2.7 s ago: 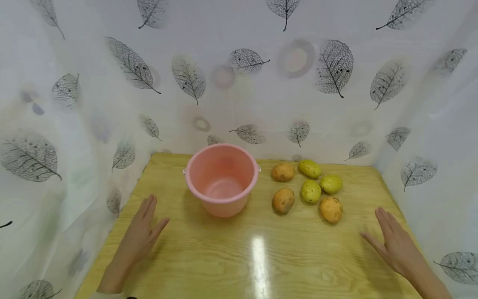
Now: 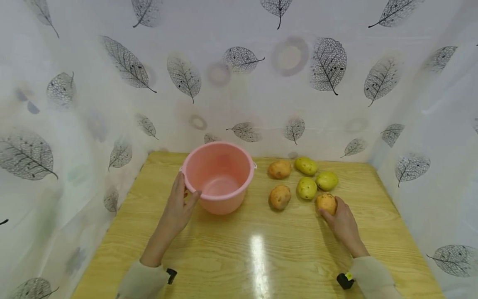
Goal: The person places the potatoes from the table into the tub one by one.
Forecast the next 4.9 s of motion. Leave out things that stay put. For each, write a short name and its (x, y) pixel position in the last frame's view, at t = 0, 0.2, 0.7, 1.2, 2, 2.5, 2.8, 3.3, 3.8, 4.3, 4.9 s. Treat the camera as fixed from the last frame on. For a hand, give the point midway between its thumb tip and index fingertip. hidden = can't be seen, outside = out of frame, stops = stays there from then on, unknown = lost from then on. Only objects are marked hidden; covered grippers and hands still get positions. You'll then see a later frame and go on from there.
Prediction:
orange-brown potato: (326, 204) (327, 204) (331, 201) (331, 189) (307, 171) (280, 162) (262, 159) (234, 160) (217, 165) (212, 172) (220, 184)
right hand: (328, 204) (328, 203) (332, 201) (331, 188) (308, 168) (281, 160) (261, 157) (231, 159) (211, 167) (208, 174) (210, 173)

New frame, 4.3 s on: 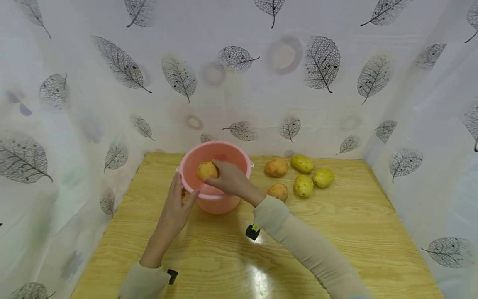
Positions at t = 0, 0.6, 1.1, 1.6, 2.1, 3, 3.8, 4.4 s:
orange-brown potato: (208, 171) (217, 182) stops
right hand: (205, 174) (207, 173) (230, 160) (268, 156) (286, 166) (288, 194) (283, 197) (279, 192)

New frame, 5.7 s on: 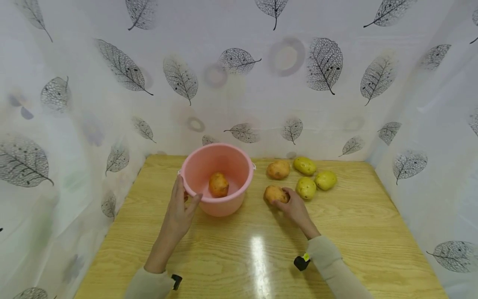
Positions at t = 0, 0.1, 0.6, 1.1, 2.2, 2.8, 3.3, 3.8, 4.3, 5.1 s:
orange-brown potato: (276, 196) (276, 196) (278, 189) (285, 179) (282, 161) (260, 155) (230, 160) (213, 168) (210, 172) (212, 192)
right hand: (278, 195) (278, 195) (281, 190) (287, 178) (283, 160) (260, 153) (229, 160) (213, 168) stops

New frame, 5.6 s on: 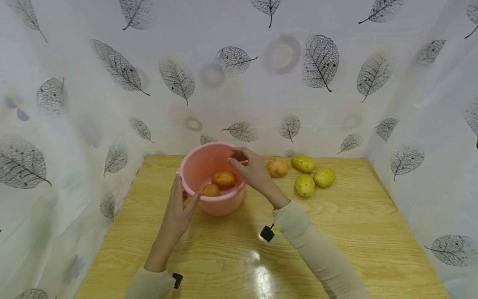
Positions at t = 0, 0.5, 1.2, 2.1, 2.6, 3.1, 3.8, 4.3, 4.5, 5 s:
right hand: (228, 156) (253, 152) (290, 156) (315, 175) (311, 188) (308, 187) (305, 184) stops

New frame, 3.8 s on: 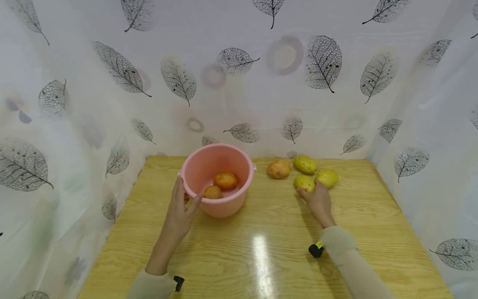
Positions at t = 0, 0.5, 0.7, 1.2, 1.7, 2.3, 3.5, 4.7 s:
yellow-green potato: (305, 184) (304, 184) (304, 184) (304, 183) (305, 181) (306, 166) (246, 159) (227, 175)
right hand: (308, 185) (308, 185) (308, 185) (308, 185) (306, 184) (304, 168) (244, 162) (227, 178)

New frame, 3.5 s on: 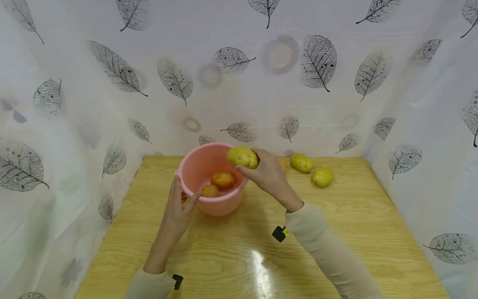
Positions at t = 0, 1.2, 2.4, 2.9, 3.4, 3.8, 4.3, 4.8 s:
yellow-green potato: (243, 158) (224, 174) (229, 192) stops
right hand: (241, 161) (225, 177) (267, 163) (294, 161) (317, 167) (326, 175) stops

